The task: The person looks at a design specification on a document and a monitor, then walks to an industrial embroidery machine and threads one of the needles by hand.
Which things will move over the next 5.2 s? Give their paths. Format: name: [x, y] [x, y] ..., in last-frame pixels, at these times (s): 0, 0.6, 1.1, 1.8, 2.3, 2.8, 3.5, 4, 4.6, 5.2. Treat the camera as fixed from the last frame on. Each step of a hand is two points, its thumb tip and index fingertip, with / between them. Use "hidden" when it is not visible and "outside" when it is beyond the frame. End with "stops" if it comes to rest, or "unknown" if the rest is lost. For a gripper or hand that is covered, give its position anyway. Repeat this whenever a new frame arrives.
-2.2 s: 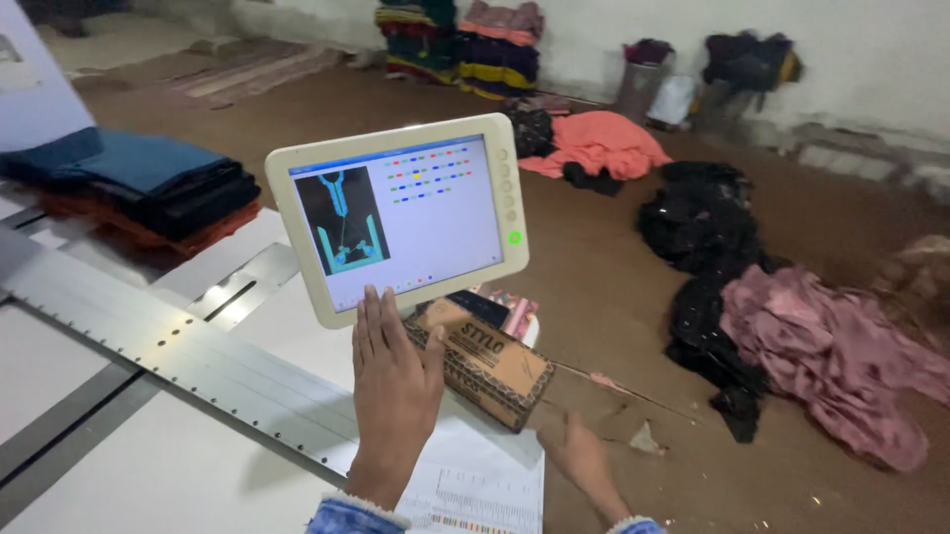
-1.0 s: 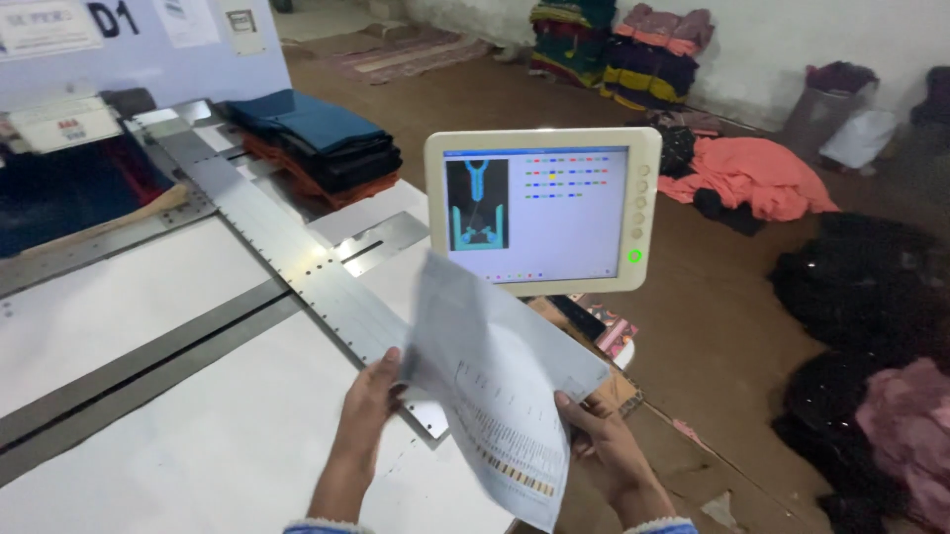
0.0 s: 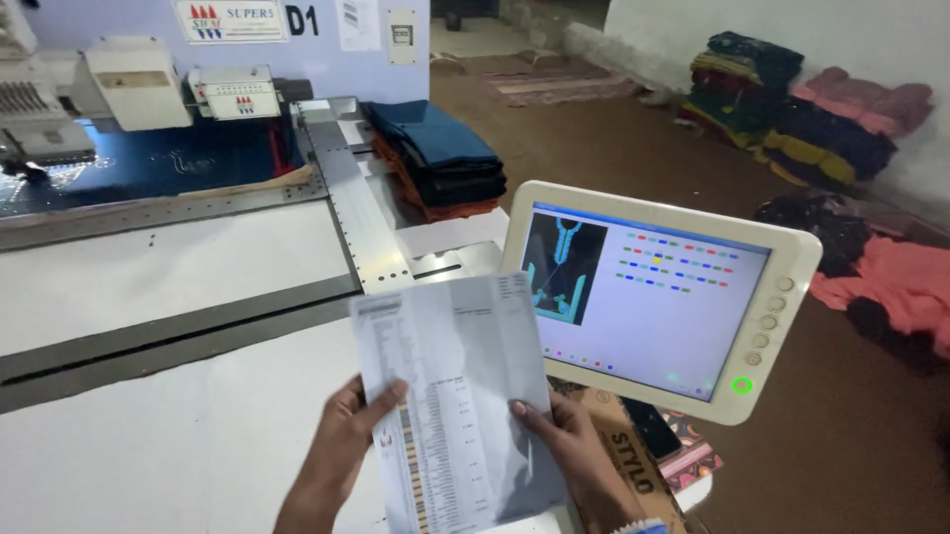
printed design worksheet: [457, 403] [454, 438] [457, 420] [461, 438] [421, 417] [420, 407] [437, 413] [428, 417] [411, 406] [424, 406]
left hand: [403, 386]/[408, 377] [410, 462]/[419, 454] [421, 452]/[425, 441] [419, 467]/[425, 462] [386, 448]/[387, 445] [388, 436]/[386, 433] [405, 448]/[406, 441] [396, 457]/[393, 454] [383, 444]/[380, 440] [389, 448]/[389, 443]
right hand: [515, 406]/[511, 412] [507, 447]/[500, 436] [508, 432]/[504, 429] [498, 451]/[502, 439] [535, 433]/[538, 410] [594, 414]/[621, 379] [495, 433]/[497, 448] [508, 440]/[508, 426] [543, 410]/[554, 363] [473, 430]/[476, 418]

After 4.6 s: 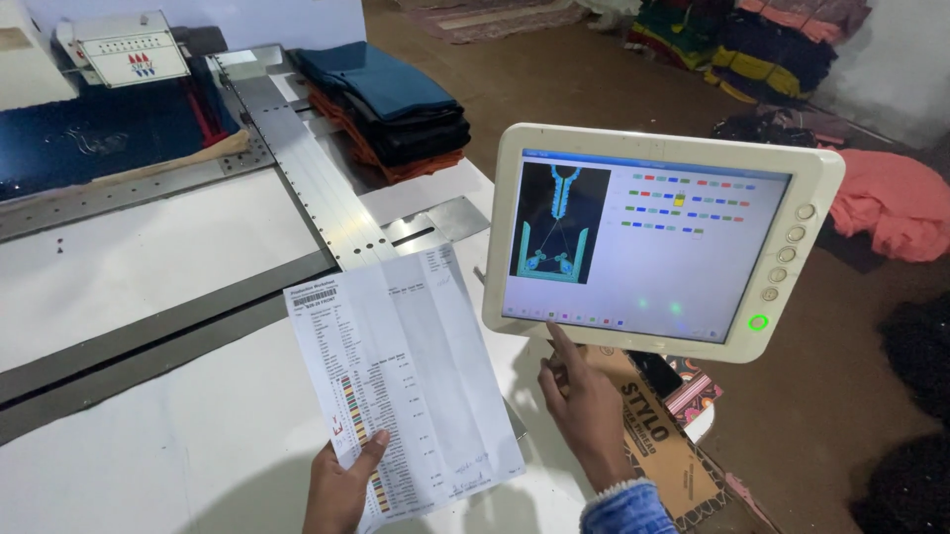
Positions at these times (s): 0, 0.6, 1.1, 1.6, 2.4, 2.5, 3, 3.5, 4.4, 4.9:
printed design worksheet: [404, 383] [415, 385] [421, 377] [429, 373] [432, 372] [432, 372] [448, 363] [442, 364] [397, 358] [406, 356]
left hand: [385, 434]/[379, 428] [393, 440]/[391, 432] [392, 438]/[398, 417] [401, 441]/[405, 420] [401, 446]/[404, 421] [401, 445]/[402, 422] [425, 442]/[427, 419] [414, 438]/[412, 417] [381, 434]/[372, 421] [392, 436]/[386, 424]
right hand: [547, 371]/[553, 321] [481, 406]/[479, 391] [491, 401]/[487, 383] [493, 397]/[486, 380] [500, 409]/[494, 390] [501, 409]/[495, 387] [514, 402]/[511, 388] [506, 403]/[505, 391] [595, 360]/[620, 321] [495, 405]/[497, 381]

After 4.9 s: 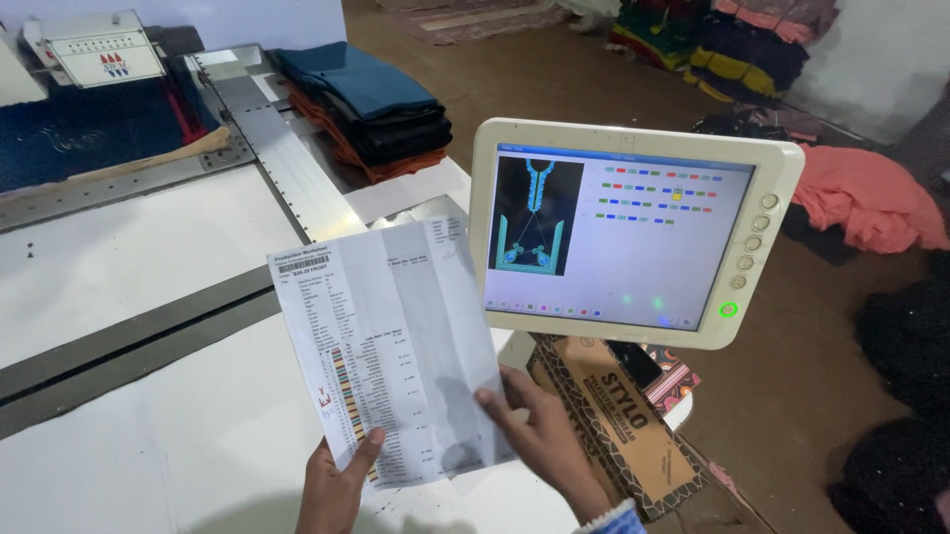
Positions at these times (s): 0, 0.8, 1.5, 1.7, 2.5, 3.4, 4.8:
printed design worksheet: [392, 352] [374, 363] [375, 361] [387, 367] [391, 492] hidden hidden
left hand: [380, 431]/[373, 420] [354, 433]/[344, 423] [356, 433]/[347, 419] [361, 441]/[354, 417] outside/[334, 527] unknown
right hand: [481, 396]/[484, 375] [491, 366]/[495, 312] [458, 377]/[473, 407] [460, 393]/[475, 413] [416, 449]/[416, 413] outside unknown

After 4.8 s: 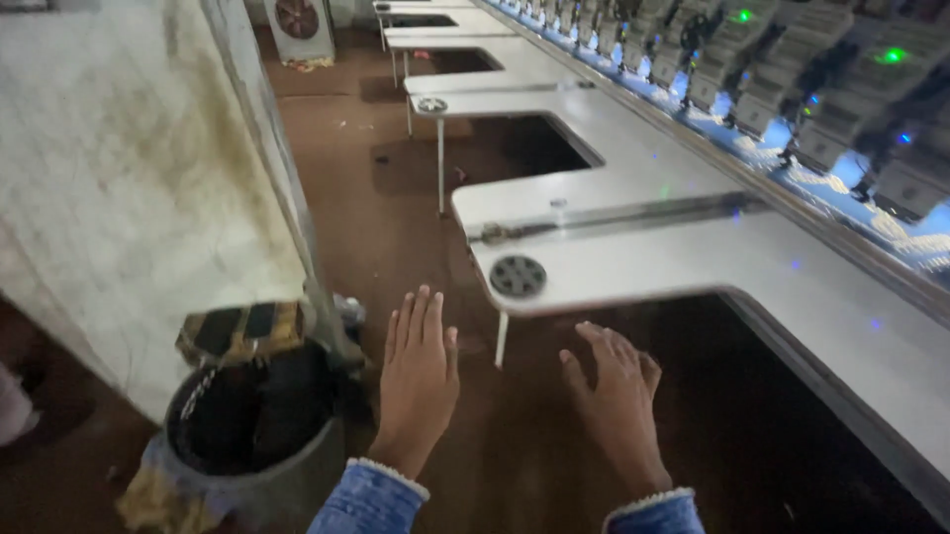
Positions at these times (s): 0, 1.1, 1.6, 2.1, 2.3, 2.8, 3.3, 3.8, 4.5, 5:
left hand: [451, 331]/[437, 296] [448, 363]/[426, 322] [418, 385]/[402, 349] [393, 375]/[373, 333] [389, 313]/[372, 275] [365, 278]/[355, 248] [348, 271]/[349, 248] [360, 148]/[362, 144] [387, 54]/[390, 45] [440, 32]/[445, 23]
right hand: [567, 361]/[578, 332] [527, 355]/[534, 328] [534, 364]/[539, 337] [519, 356]/[523, 327] [498, 311]/[504, 284] [481, 299]/[492, 274] [468, 275]/[476, 250] [424, 158]/[432, 145] [428, 68]/[438, 62] [463, 53]/[474, 47]

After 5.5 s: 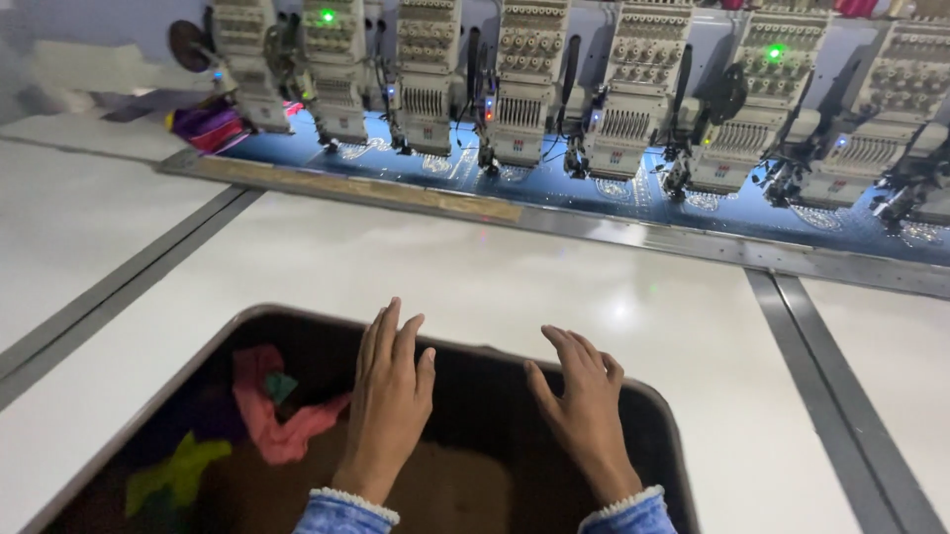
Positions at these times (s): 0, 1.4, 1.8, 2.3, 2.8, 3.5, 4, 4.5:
thin embroidery thread: hidden hidden [499, 150] [508, 117] [506, 126] [506, 145] [505, 131] [504, 128]
left hand: [429, 353]/[421, 319] [484, 129]/[485, 126] [500, 133]/[503, 131] [505, 140]/[506, 143] [501, 142]/[503, 143] [504, 137]/[506, 140] [503, 139]/[499, 142] [501, 133]/[507, 136]
right hand: [530, 368]/[545, 332] [495, 120]/[502, 117] [501, 175]/[498, 174] [508, 98]/[510, 97] [510, 110]/[509, 114] [507, 150]/[506, 150] [507, 128]/[508, 128] [505, 122]/[506, 121]

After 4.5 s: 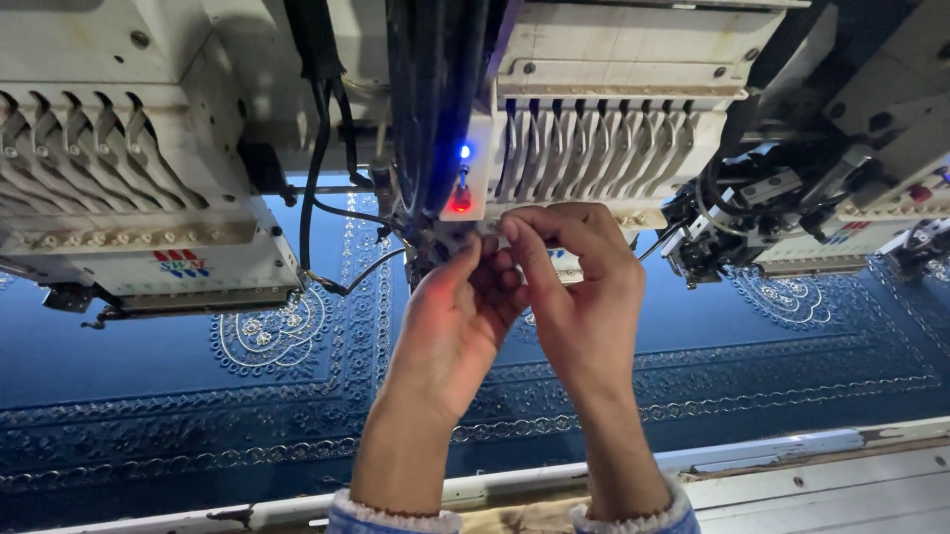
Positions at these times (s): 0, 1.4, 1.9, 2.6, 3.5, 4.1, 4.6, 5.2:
thin embroidery thread: [496, 233] [500, 234] [498, 236] [496, 239] [486, 294] [484, 277] [479, 280] [454, 308]
left hand: [479, 244]/[497, 237] [485, 250]/[492, 243] [488, 245]/[494, 244] [483, 248]/[495, 247] [472, 302]/[487, 310] [471, 283]/[481, 295] [474, 287]/[478, 301] [466, 321]/[461, 333]
right hand: [511, 227]/[510, 220] [517, 225]/[518, 222] [513, 225]/[516, 218] [516, 226]/[515, 225] [501, 295]/[500, 292] [507, 266]/[503, 259] [495, 273]/[497, 268] [484, 334]/[465, 305]

